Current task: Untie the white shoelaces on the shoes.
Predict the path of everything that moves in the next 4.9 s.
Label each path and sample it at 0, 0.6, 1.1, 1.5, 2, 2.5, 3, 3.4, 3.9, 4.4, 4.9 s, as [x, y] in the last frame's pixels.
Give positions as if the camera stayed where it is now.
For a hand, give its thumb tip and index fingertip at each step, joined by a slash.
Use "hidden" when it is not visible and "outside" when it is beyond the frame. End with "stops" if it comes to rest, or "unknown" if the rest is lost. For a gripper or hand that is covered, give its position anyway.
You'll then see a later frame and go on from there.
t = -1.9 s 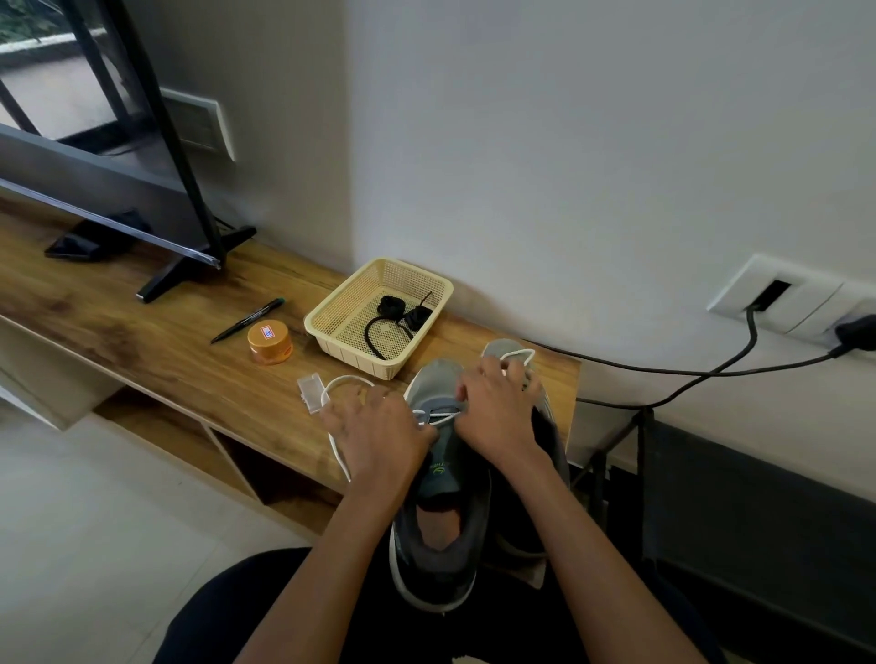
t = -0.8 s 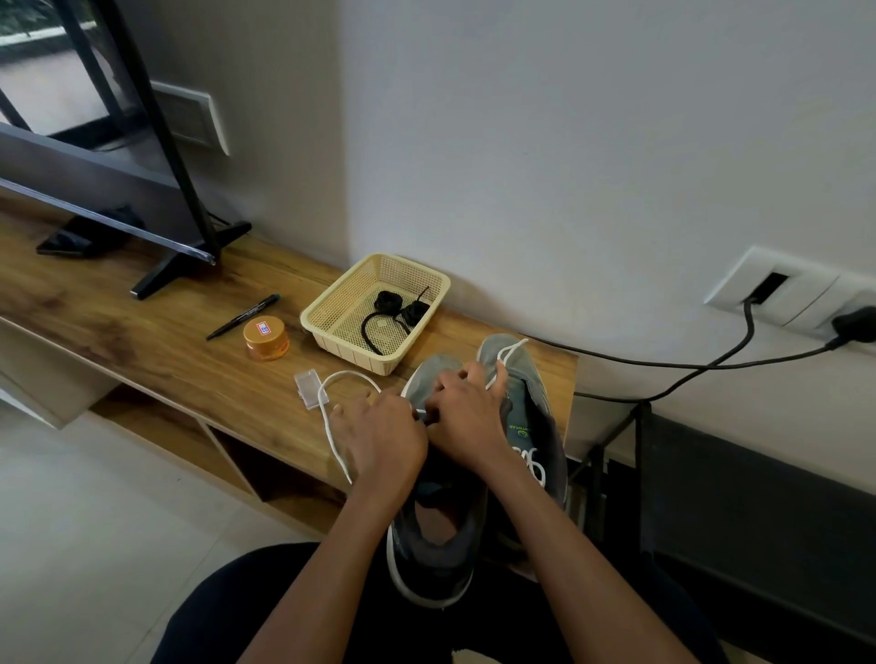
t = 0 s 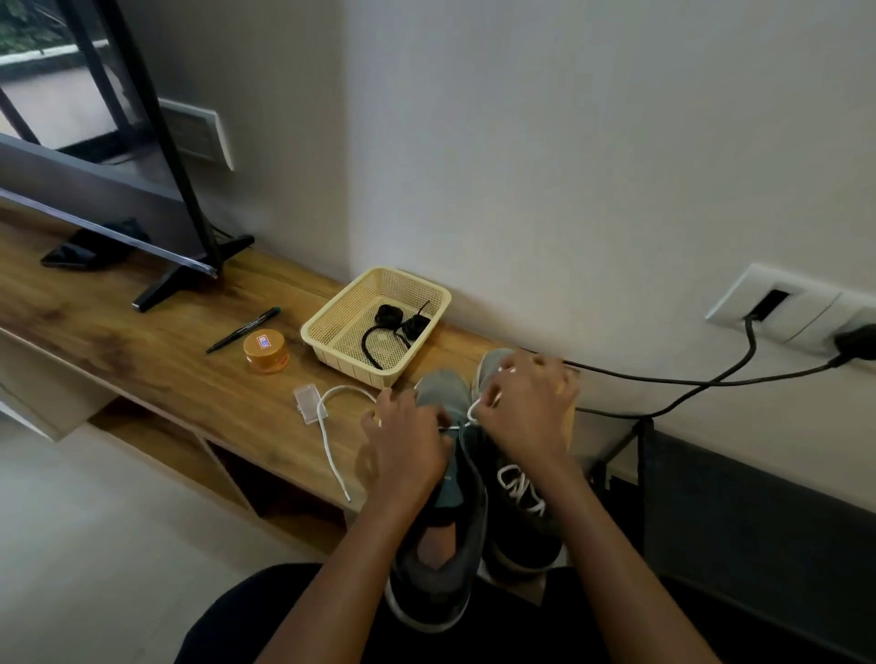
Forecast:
white shoelace: [465, 418] [459, 408] [460, 414] [454, 406] [450, 414] [446, 405] [441, 411] [447, 409] [454, 395] [433, 398] [434, 385]
left hand: [450, 424]/[450, 411] [414, 404]/[411, 404] [442, 406]/[440, 405] [432, 396]/[424, 372] [414, 390]/[410, 390] [434, 416]/[429, 398] [445, 363]/[461, 358] [436, 408]/[428, 412] [428, 386]/[441, 347] [403, 381]/[406, 383] [451, 422]/[448, 408]
right hand: [480, 391]/[486, 392] [450, 416]/[477, 411] [450, 417]/[475, 423] [450, 418]/[472, 415] stops

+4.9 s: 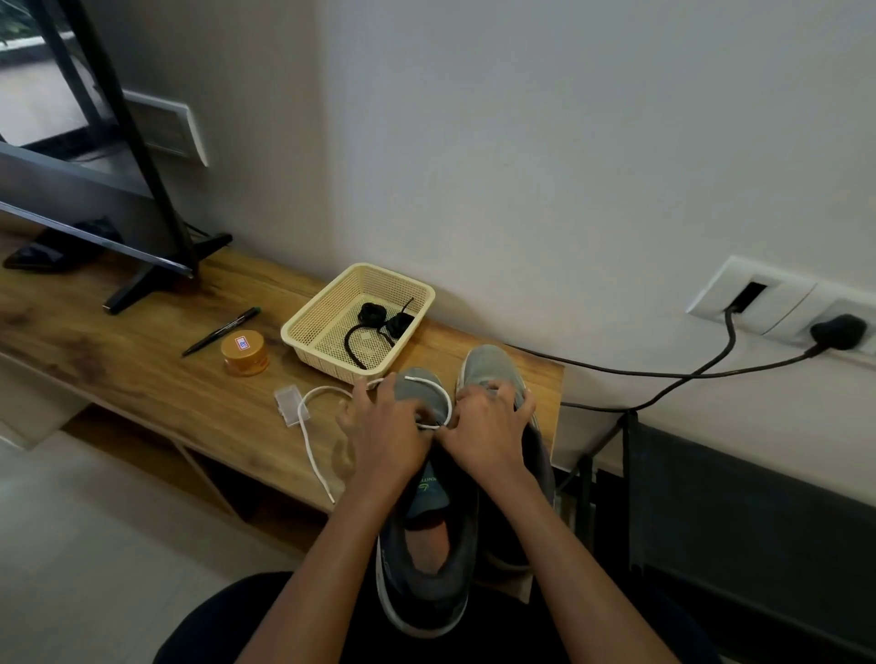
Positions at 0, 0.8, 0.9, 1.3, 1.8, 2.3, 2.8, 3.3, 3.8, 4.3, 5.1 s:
white shoelace: [418, 383] [324, 392] [330, 397] [334, 397] [342, 400] [338, 401] [372, 420] [356, 410] [376, 401] [393, 400] [388, 403]
left hand: [435, 420]/[432, 406] [404, 388]/[406, 369] [429, 409]/[432, 397] [422, 415]/[421, 416] [414, 412]/[416, 405] [403, 406]/[411, 407] [382, 401]/[384, 411] [414, 453]/[390, 470] [420, 430]/[403, 423] [415, 426]/[397, 421] [413, 426]/[398, 430]
right hand: [437, 416]/[455, 409] [437, 413]/[459, 415] [431, 414]/[462, 412] [431, 418]/[457, 411] [449, 418]/[450, 421] [451, 418]/[457, 419] [410, 416]/[406, 413] [443, 392]/[441, 387] [437, 391]/[429, 390] [440, 409]/[438, 400] [438, 408]/[438, 408]

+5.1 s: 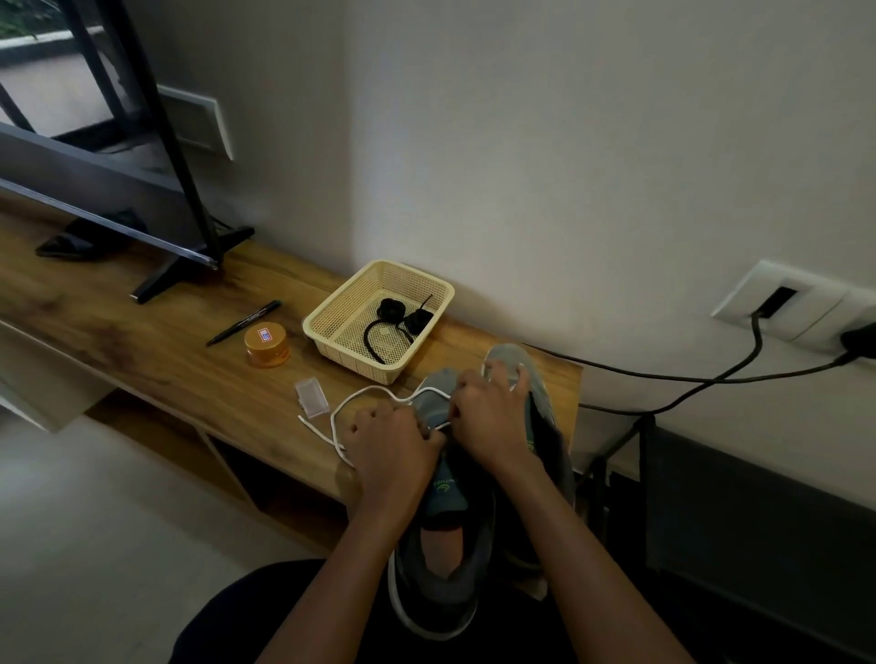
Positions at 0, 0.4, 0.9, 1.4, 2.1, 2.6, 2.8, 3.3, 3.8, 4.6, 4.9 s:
white shoelace: [408, 398] [445, 395] [426, 392] [439, 392] [426, 397] [430, 396] [434, 394] [465, 345] [543, 418] [442, 511] [461, 504]
left hand: [432, 422]/[418, 425] [430, 423]/[421, 429] [429, 422]/[421, 431] [431, 420]/[413, 413] [428, 419]/[422, 426] [434, 421]/[429, 416] [431, 418]/[427, 414] [515, 402]/[459, 304] [436, 453]/[460, 489] [356, 395]/[383, 482] [382, 438]/[441, 465]
right hand: [458, 405]/[457, 405] [523, 380]/[515, 365] [465, 399]/[461, 399] [483, 390]/[472, 374] [456, 414]/[452, 413] [471, 400]/[459, 400] [469, 391]/[455, 388] [476, 347]/[458, 337] [701, 370]/[712, 350] [448, 611]/[444, 523] [490, 544]/[477, 565]

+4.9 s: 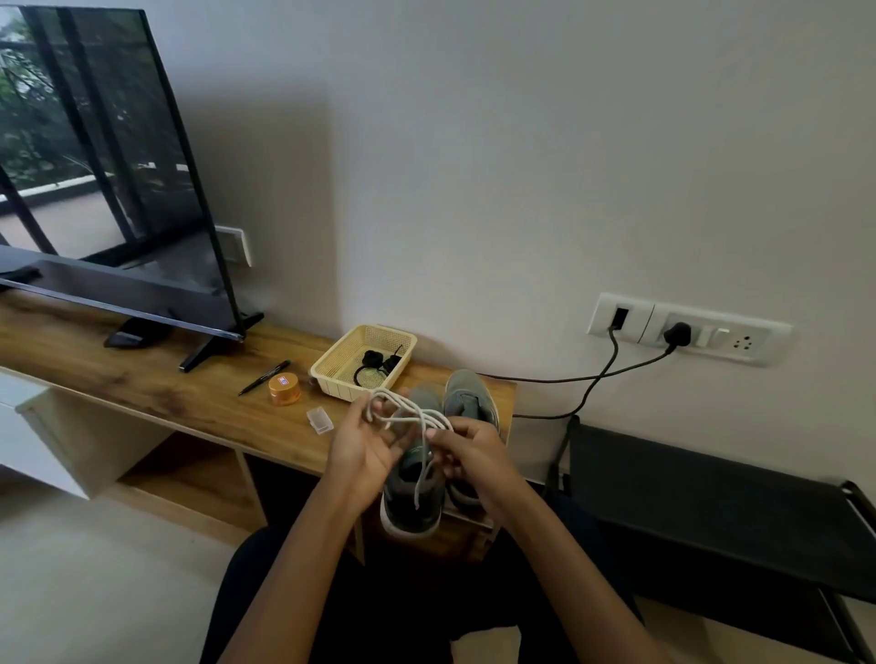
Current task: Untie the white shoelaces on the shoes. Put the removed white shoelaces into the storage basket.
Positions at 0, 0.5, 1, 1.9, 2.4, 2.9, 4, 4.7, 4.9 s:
white shoelace: [412, 415] [422, 421] [404, 443] [406, 466] [418, 462] [411, 473] [405, 360] [425, 353] [414, 353]
left hand: [370, 390]/[400, 397] [404, 446]/[408, 446] [389, 461]/[401, 463] [404, 451]/[408, 440] [410, 457]/[428, 455] [393, 445]/[402, 436] [393, 337]/[411, 332] [414, 338]/[442, 340] [404, 331]/[422, 321]
right hand: [428, 432]/[421, 440] [421, 417]/[421, 420] [431, 428]/[433, 425] [404, 473]/[401, 469] [416, 429]/[416, 426] [417, 504]/[409, 502] [417, 394]/[409, 406] [449, 341]/[446, 364] [443, 411]/[428, 424]

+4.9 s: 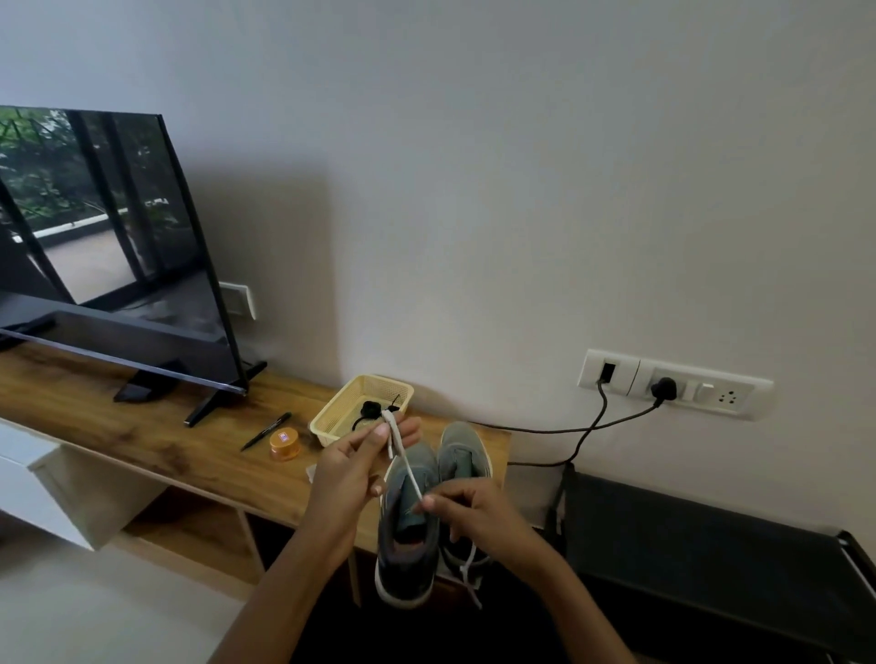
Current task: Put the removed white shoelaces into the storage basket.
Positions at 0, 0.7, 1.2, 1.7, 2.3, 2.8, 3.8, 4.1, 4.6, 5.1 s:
white shoelace: [398, 444] [408, 447] [432, 491] [397, 472] [413, 484] [424, 506] [402, 492] [385, 487] [380, 484] [380, 504]
left hand: [389, 426]/[406, 414] [398, 442]/[423, 432] [419, 480]/[446, 494] [391, 480]/[412, 456] [398, 479]/[429, 471] [423, 510]/[439, 509] [395, 476]/[415, 498] [380, 458]/[404, 481] [370, 465]/[393, 470] [355, 473]/[380, 489]
right hand: [426, 498]/[413, 509] [433, 459]/[425, 481] [421, 434]/[436, 456] [420, 538]/[412, 551] [434, 502]/[425, 505] [431, 471]/[418, 468] [401, 503]/[398, 500] [383, 495]/[381, 490] [384, 488]/[382, 482] [380, 509]/[379, 507]

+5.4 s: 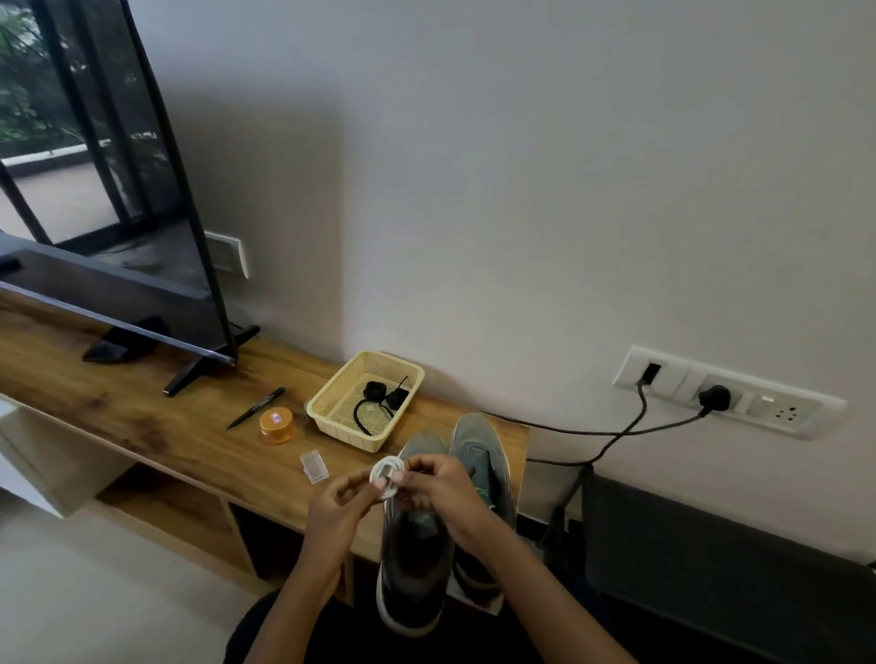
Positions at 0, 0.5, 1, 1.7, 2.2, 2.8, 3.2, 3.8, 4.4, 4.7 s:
white shoelace: [387, 475] [342, 398] [335, 417] stops
white shoelace: [487, 524] [487, 524] [487, 524] [487, 524] [498, 521] [511, 532] [491, 499] [479, 515] [471, 552] [481, 559]
left hand: [383, 479]/[383, 471] [312, 419]/[316, 410] [314, 423]/[322, 415] [435, 458]/[444, 455] [495, 492]/[482, 493] [509, 466]/[506, 486] [417, 484]/[434, 506] [406, 480]/[415, 518] [434, 508]/[455, 523] [451, 522]/[478, 517]
right hand: [391, 479]/[389, 476] [350, 399]/[352, 400] [342, 417]/[346, 415] [511, 487]/[503, 492] [532, 514]/[525, 527] [538, 457]/[537, 458] [587, 433]/[582, 432] [519, 433]/[515, 433] [464, 483]/[454, 479] [466, 484]/[461, 480]

